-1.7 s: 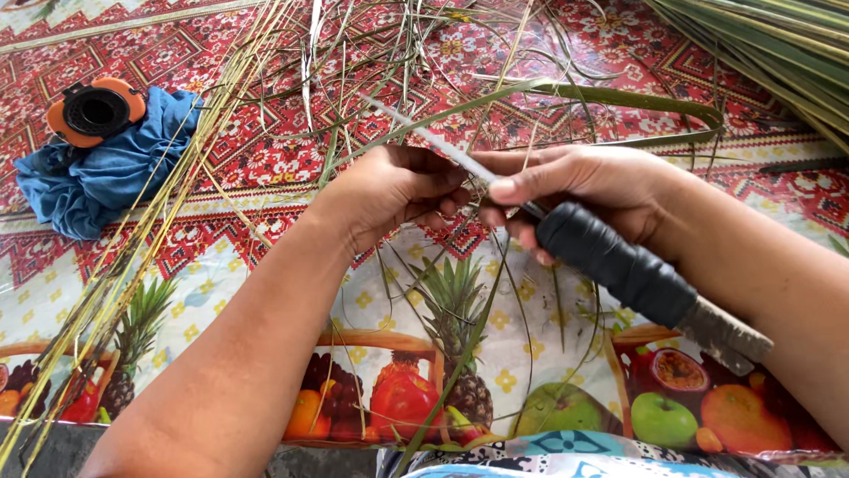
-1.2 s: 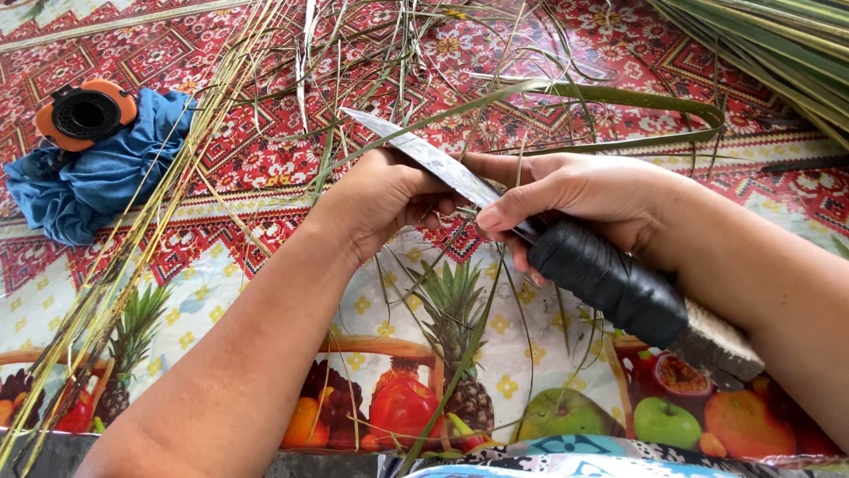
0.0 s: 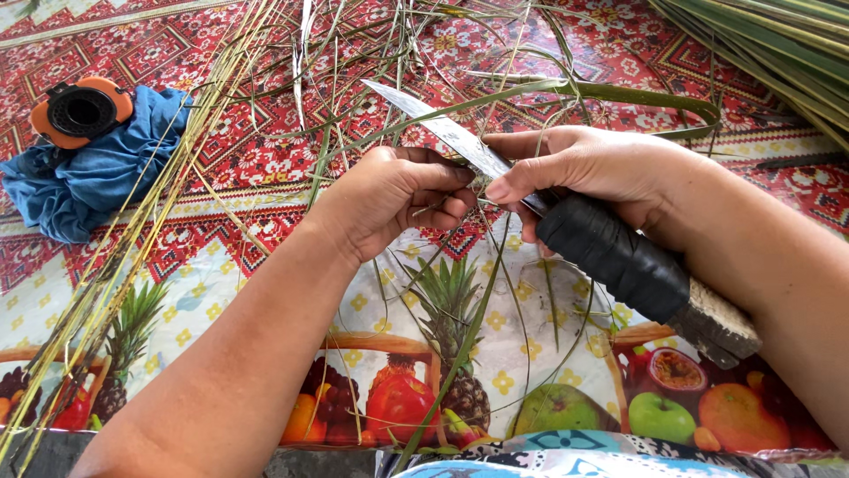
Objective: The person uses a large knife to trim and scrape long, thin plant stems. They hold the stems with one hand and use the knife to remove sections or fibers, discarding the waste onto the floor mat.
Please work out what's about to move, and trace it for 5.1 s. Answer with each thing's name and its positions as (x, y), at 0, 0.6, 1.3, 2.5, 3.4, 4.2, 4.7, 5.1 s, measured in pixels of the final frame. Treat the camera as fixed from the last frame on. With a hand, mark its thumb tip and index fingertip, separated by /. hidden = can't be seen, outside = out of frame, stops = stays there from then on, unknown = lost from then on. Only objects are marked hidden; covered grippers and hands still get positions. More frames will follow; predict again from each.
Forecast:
large knife with black-wrapped handle: (552, 216) (550, 213) (567, 169) (541, 242) (543, 241) (563, 200) (544, 234) (542, 218)
thin palm leaf stem: (478, 182) (480, 185) (496, 173) (468, 212) (468, 211) (487, 180) (466, 187) (476, 184)
left hand: (458, 171)/(467, 176) (464, 177)/(471, 179) (476, 195)/(474, 200) (458, 182)/(464, 179) (456, 184)/(464, 183) (469, 183)/(485, 173) (450, 162)/(468, 166) (458, 172)/(473, 168)
right hand: (498, 194)/(465, 153) (495, 192)/(469, 151) (524, 143)/(520, 137) (486, 227)/(446, 177) (476, 229)/(441, 188) (504, 175)/(475, 151) (510, 194)/(445, 152) (504, 181)/(451, 155)

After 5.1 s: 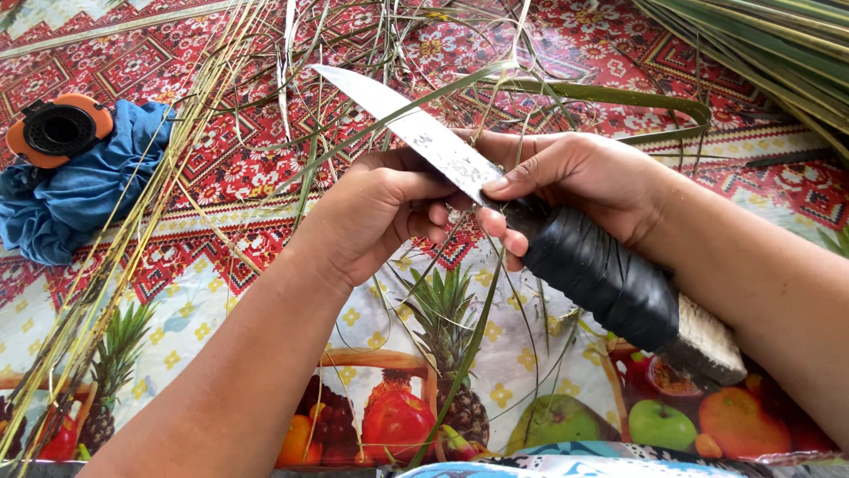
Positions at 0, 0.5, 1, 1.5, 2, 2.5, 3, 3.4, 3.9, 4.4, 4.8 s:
large knife with black-wrapped handle: (531, 223) (556, 171) (578, 141) (542, 237) (534, 240) (532, 231) (570, 165) (574, 151) (530, 207) (492, 204) (495, 179)
thin palm leaf stem: (464, 190) (476, 170) (495, 152) (459, 198) (453, 200) (454, 195) (483, 172) (487, 170) (470, 171) (439, 133) (437, 143)
left hand: (446, 178)/(461, 174) (455, 189)/(472, 178) (454, 180)/(493, 184) (451, 186)/(465, 186) (447, 184)/(464, 183) (445, 182)/(460, 187) (461, 197)/(469, 208) (459, 206)/(470, 218) (452, 162)/(463, 183) (427, 142)/(424, 158) (421, 135)/(433, 153)
right hand: (491, 187)/(438, 162) (533, 128)/(506, 114) (559, 101)/(551, 98) (504, 200)/(455, 193) (489, 208)/(432, 188) (491, 194)/(444, 170) (548, 126)/(507, 109) (547, 116)/(533, 128) (494, 169)/(467, 150) (492, 155)/(472, 135) (492, 161)/(478, 166)

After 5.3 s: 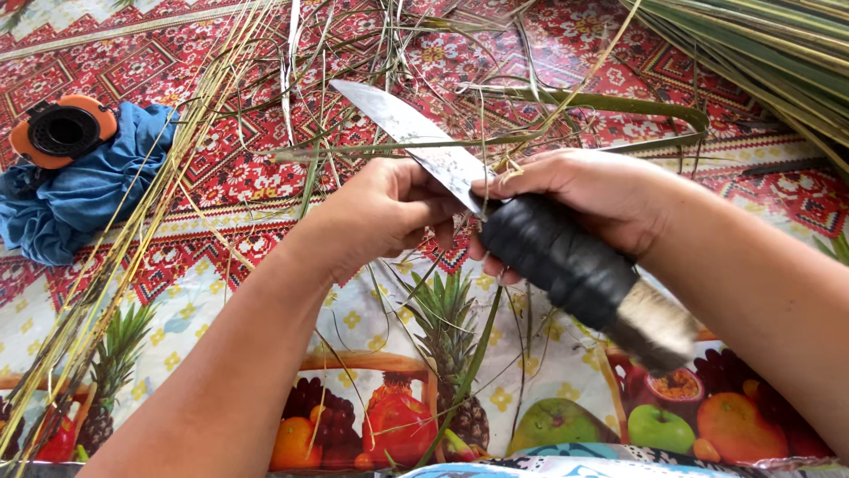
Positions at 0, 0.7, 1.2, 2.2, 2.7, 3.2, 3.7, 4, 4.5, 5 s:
large knife with black-wrapped handle: (501, 215) (492, 203) (488, 207) (500, 217) (504, 205) (513, 180) (585, 104) (525, 167) (514, 186) (532, 171)
thin palm leaf stem: (470, 199) (458, 187) (456, 188) (446, 176) (451, 153) (462, 154) (476, 149) (456, 168) (459, 171) (463, 172)
left hand: (447, 212)/(460, 209) (435, 197)/(440, 203) (433, 199)/(434, 207) (429, 182)/(437, 185) (426, 153)/(441, 174) (433, 164)/(421, 189) (420, 178)/(408, 193) (426, 179)/(420, 186) (427, 172)/(419, 182) (429, 171)/(419, 181)
right hand: (490, 185)/(470, 215) (477, 173)/(478, 173) (483, 175)/(490, 161) (481, 182)/(482, 181) (488, 171)/(483, 187) (499, 148)/(493, 167) (577, 81)/(563, 102) (516, 142)/(507, 160) (501, 155)/(490, 171) (523, 142)/(511, 154)

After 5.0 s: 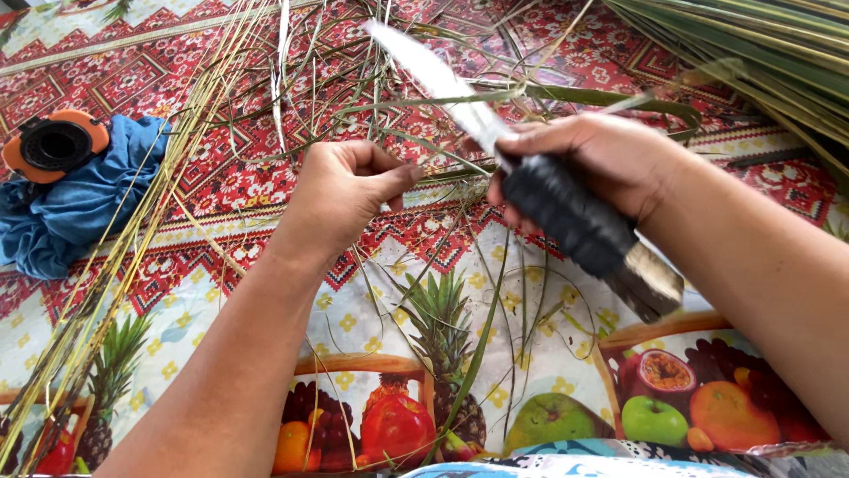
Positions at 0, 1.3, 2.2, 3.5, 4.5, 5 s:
large knife with black-wrapped handle: (521, 170) (493, 210) (512, 180) (561, 119) (497, 197) (520, 161)
left hand: (420, 172)/(410, 182) (438, 175)/(444, 189) (421, 177)/(431, 176) (391, 175)/(397, 185) (414, 179)/(427, 180) (401, 175)/(413, 182)
right hand: (511, 142)/(500, 154) (475, 177)/(447, 147) (496, 153)/(479, 171) (552, 92)/(542, 93) (487, 163)/(445, 139) (510, 133)/(483, 109)

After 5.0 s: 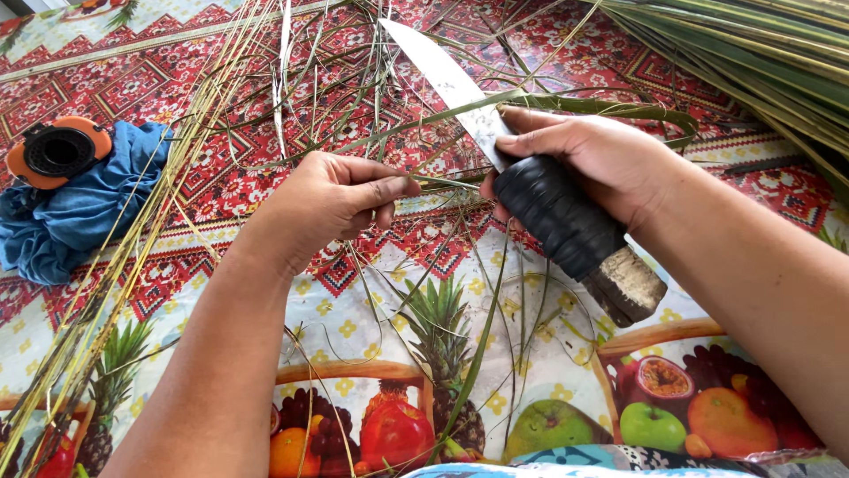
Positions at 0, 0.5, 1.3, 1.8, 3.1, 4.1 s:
large knife with black-wrapped handle: (517, 170) (551, 130) (527, 159) (486, 221) (558, 127) (547, 141)
thin palm leaf stem: (448, 182) (438, 152) (441, 178) (438, 183) (455, 179) (435, 188)
left hand: (400, 183)/(412, 190) (381, 189)/(395, 197) (394, 182)/(413, 201) (422, 180)/(437, 182) (381, 187)/(395, 192) (370, 198)/(376, 207)
right hand: (507, 143)/(481, 119) (543, 108)/(521, 89) (515, 134)/(509, 98) (466, 188)/(449, 142) (559, 106)/(548, 73) (542, 118)/(527, 116)

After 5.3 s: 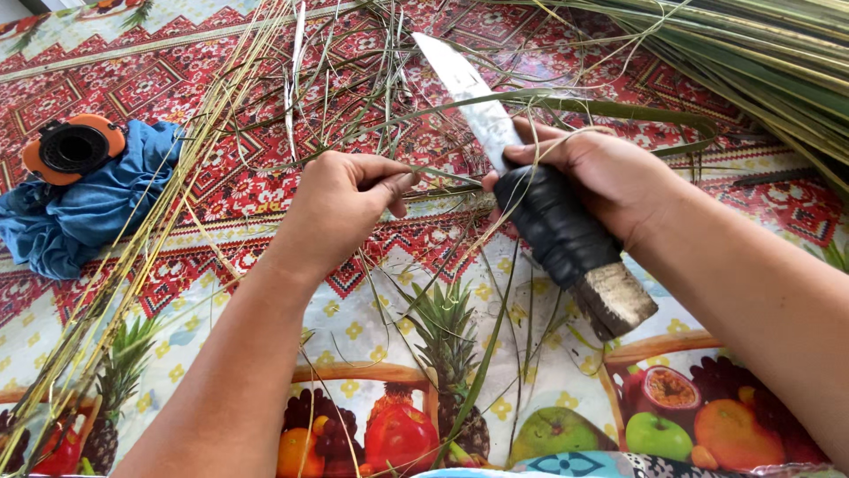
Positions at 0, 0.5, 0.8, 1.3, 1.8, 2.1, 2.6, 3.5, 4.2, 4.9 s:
large knife with black-wrapped handle: (525, 178) (538, 153) (595, 100) (517, 180) (519, 182) (540, 155) (575, 132) (502, 212) (515, 184) (577, 111)
thin palm leaf stem: (448, 175) (438, 174) (428, 151) (452, 177) (450, 178) (442, 165) (434, 160) (440, 154) (446, 156) (427, 135)
left hand: (407, 180)/(415, 177) (367, 183)/(376, 187) (348, 195)/(355, 200) (421, 181)/(424, 179) (419, 180)/(420, 187) (383, 189)/(387, 197) (348, 203)/(353, 210) (408, 173)/(409, 179) (403, 175)/(405, 182) (346, 188)/(353, 191)
right hand: (513, 150)/(501, 121) (543, 126)/(538, 99) (599, 81)/(592, 60) (511, 156)/(494, 129) (508, 158)/(495, 160) (540, 133)/(521, 147) (575, 109)/(550, 125) (492, 179)/(462, 163) (510, 155)/(502, 112) (591, 87)/(571, 76)

